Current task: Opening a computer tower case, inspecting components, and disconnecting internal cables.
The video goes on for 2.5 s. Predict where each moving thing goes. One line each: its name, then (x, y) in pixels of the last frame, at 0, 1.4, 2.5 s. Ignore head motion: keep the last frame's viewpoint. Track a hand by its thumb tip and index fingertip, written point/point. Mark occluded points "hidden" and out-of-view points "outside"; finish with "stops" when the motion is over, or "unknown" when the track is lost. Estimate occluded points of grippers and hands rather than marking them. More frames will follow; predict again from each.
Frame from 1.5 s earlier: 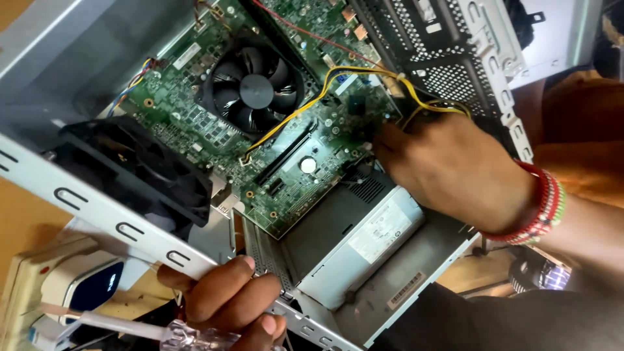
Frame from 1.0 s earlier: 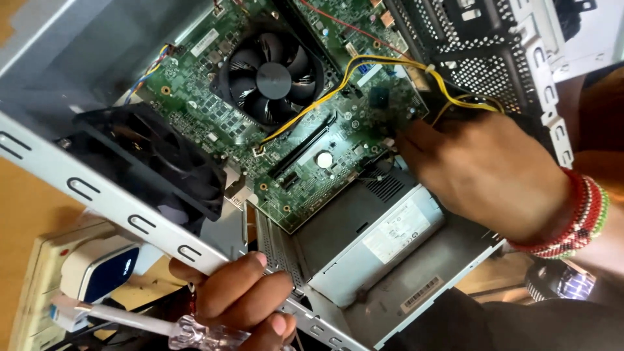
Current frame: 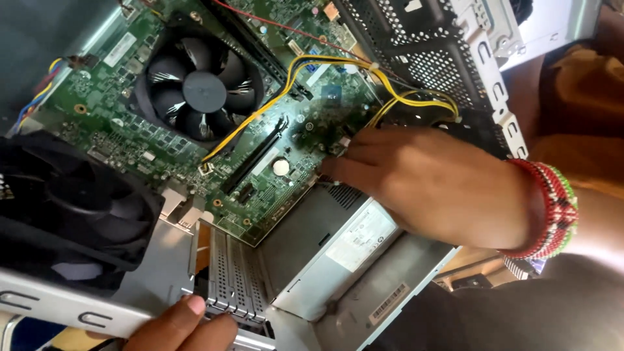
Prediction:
left hand: (213, 331)/(207, 322) (243, 345)/(244, 341) outside/(251, 342)
right hand: (385, 195)/(327, 162) (327, 175)/(338, 169) (323, 176)/(334, 175)

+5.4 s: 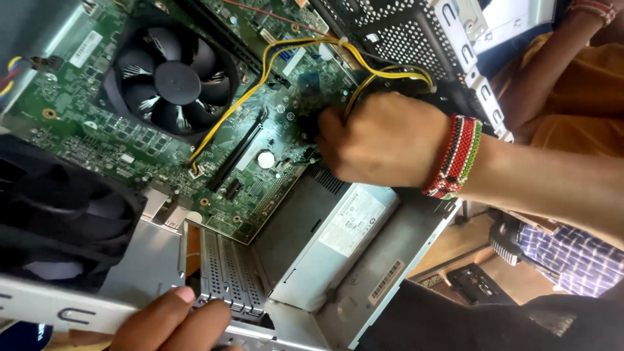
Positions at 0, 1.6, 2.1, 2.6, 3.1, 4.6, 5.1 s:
clear-handled tester screwdriver: hidden outside outside outside (80, 165) hidden hidden
left hand: (221, 330)/(215, 322) outside (247, 339)/outside (249, 337)/(216, 347) (212, 346)/(80, 309) (240, 331)/(228, 286) (236, 330)/(225, 285)
right hand: (342, 145)/(352, 129) (353, 131)/(333, 118) (363, 149)/(367, 131) (329, 191)/(326, 190) (245, 305)/(254, 300) unknown

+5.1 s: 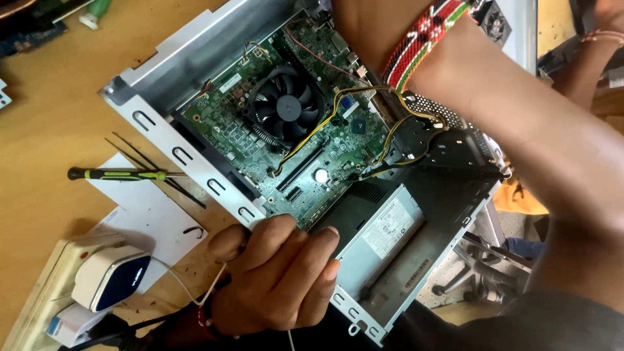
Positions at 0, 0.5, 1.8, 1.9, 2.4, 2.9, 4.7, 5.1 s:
left hand: (335, 262)/(331, 231) (339, 259)/(334, 226) (347, 253)/(341, 225) (348, 255)/(342, 226) (343, 262)/(338, 233) (343, 265)/(338, 235) (340, 265)/(337, 235) (343, 275)/(339, 241)

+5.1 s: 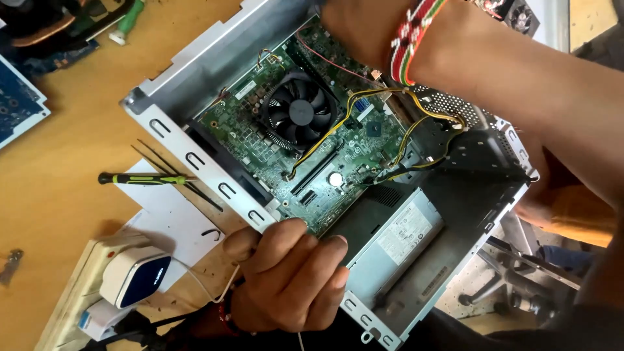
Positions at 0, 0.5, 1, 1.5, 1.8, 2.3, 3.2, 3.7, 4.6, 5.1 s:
left hand: (341, 268)/(338, 235) (342, 261)/(339, 234) (342, 262)/(340, 232) (341, 258)/(339, 229) (345, 260)/(339, 231) (337, 265)/(333, 240) (328, 270)/(322, 246) (327, 273)/(320, 244) (326, 270)/(322, 237) (329, 272)/(324, 239)

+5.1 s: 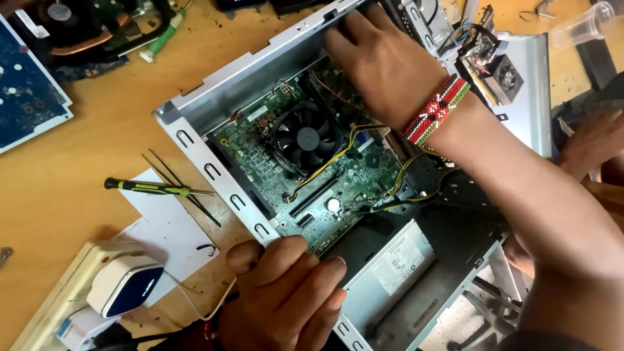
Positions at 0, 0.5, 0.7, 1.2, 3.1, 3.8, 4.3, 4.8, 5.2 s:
clear-handled tester screwdriver: hidden hidden hidden hidden hidden hidden hidden (546, 59) (343, 169)
left hand: (342, 295)/(338, 262) (341, 293)/(339, 261) (340, 291)/(337, 259) (339, 291)/(336, 257) (300, 281)/(293, 258) (285, 287)/(284, 260) (312, 284)/(306, 261) (336, 290)/(327, 261) (329, 289)/(324, 262)
right hand: (358, 69)/(339, 50) (371, 66)/(346, 51) (360, 60)/(358, 44) (364, 58)/(351, 52) (489, 14)/(489, 13) outside/(459, 19) (453, 4)/(450, 14) (490, 53)/(489, 54) (334, 158)/(301, 130)

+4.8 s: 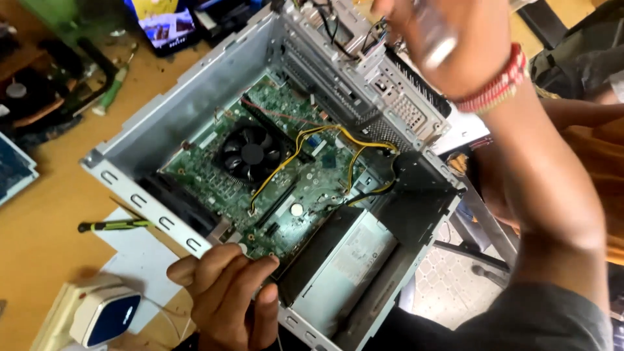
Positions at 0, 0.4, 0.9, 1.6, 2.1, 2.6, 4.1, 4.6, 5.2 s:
clear-handled tester screwdriver: (429, 27) (281, 168) (251, 158) (254, 166) (257, 170) (390, 139) hidden hidden hidden
left hand: (275, 281)/(272, 256) (268, 282)/(268, 258) (270, 286)/(271, 258) (279, 290)/(277, 268) (284, 294)/(285, 273) (279, 294)/(276, 274) (295, 294)/(290, 273) (302, 303)/(288, 281) (293, 290)/(291, 273)
right hand: (374, 34)/(379, 33) (274, 159)/(231, 140) (244, 159)/(202, 153) (249, 166)/(214, 158) (247, 172)/(214, 156) (377, 138)/(356, 100) (346, 202)/(335, 198) (344, 195)/(352, 195) (328, 175)/(323, 171)

